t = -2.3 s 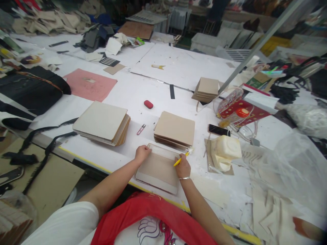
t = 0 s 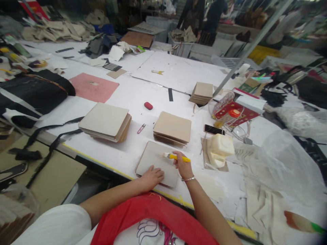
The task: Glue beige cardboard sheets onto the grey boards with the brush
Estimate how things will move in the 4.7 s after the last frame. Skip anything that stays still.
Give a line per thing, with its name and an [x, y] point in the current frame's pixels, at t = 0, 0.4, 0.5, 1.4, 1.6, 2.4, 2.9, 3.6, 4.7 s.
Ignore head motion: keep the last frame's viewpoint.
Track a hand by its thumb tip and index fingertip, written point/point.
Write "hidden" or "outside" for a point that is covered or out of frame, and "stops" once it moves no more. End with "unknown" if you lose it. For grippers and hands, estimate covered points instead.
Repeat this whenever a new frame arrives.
yellow-handled glue brush: [176, 157] [155, 151] [160, 146] [185, 194] [204, 183] [196, 145] [188, 145] [183, 173] [181, 170]
beige cardboard sheet: [173, 126] [173, 126] [173, 126] [173, 126] [173, 126] [173, 122] [167, 128] [161, 160] [161, 160]
left hand: [160, 181]/[164, 179] [159, 180]/[163, 178] [158, 180]/[163, 178] [161, 182]/[163, 177] [176, 152]/[178, 146] [173, 131]/[177, 128] [160, 141]/[156, 133] [145, 161]/[140, 165] [145, 162]/[140, 165]
right hand: [177, 155]/[173, 153] [152, 148]/[152, 150] [157, 145]/[156, 147] [183, 193]/[180, 187] [201, 181]/[200, 173] [191, 145]/[191, 143] [182, 144]/[185, 142] [178, 172]/[179, 171] [177, 171]/[178, 169]

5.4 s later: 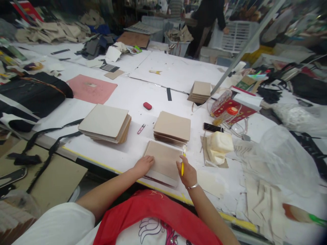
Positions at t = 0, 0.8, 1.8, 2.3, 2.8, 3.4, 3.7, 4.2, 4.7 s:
yellow-handled glue brush: [183, 162] [202, 166] [192, 182] [185, 167] [184, 152] stops
narrow cream strip: hidden hidden [181, 175] [170, 163] [165, 148] stops
left hand: [149, 164]/[154, 160] [154, 168]/[155, 165] [177, 178]/[174, 165] [163, 158]/[161, 160] [155, 146]/[152, 149] stops
right hand: [178, 162]/[180, 157] [201, 164]/[199, 162] [187, 185]/[185, 182] [179, 169]/[180, 167] [180, 152]/[182, 150] [180, 152]/[181, 150] [180, 153]/[181, 150] stops

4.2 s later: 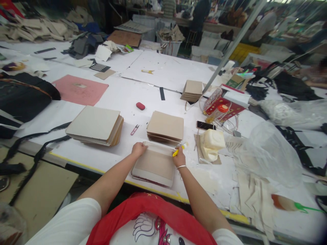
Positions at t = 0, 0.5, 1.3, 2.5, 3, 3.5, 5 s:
yellow-handled glue brush: [179, 150] [177, 150] [186, 154] [197, 165] [149, 159] [173, 151] [190, 156]
grey board: [93, 122] [93, 122] [93, 122] [156, 164] [155, 168] stops
left hand: [148, 146]/[144, 150] [148, 146]/[144, 150] [123, 142]/[119, 137] [162, 188]/[165, 174] [161, 186]/[162, 173] [161, 188]/[164, 174] [166, 157]/[168, 150]
right hand: [174, 152]/[175, 149] [174, 154]/[174, 149] [177, 155]/[182, 152] [194, 162]/[190, 158] [146, 157]/[146, 160] [171, 148]/[169, 152] [189, 151]/[185, 151]

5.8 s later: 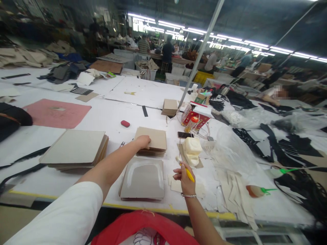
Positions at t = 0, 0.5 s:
yellow-handled glue brush: [187, 171] [175, 170]
beige cardboard sheet: [151, 138] [150, 150]
left hand: [149, 148]/[149, 144] [149, 165]/[147, 159]
right hand: [183, 166]/[181, 162] [169, 168]/[171, 168]

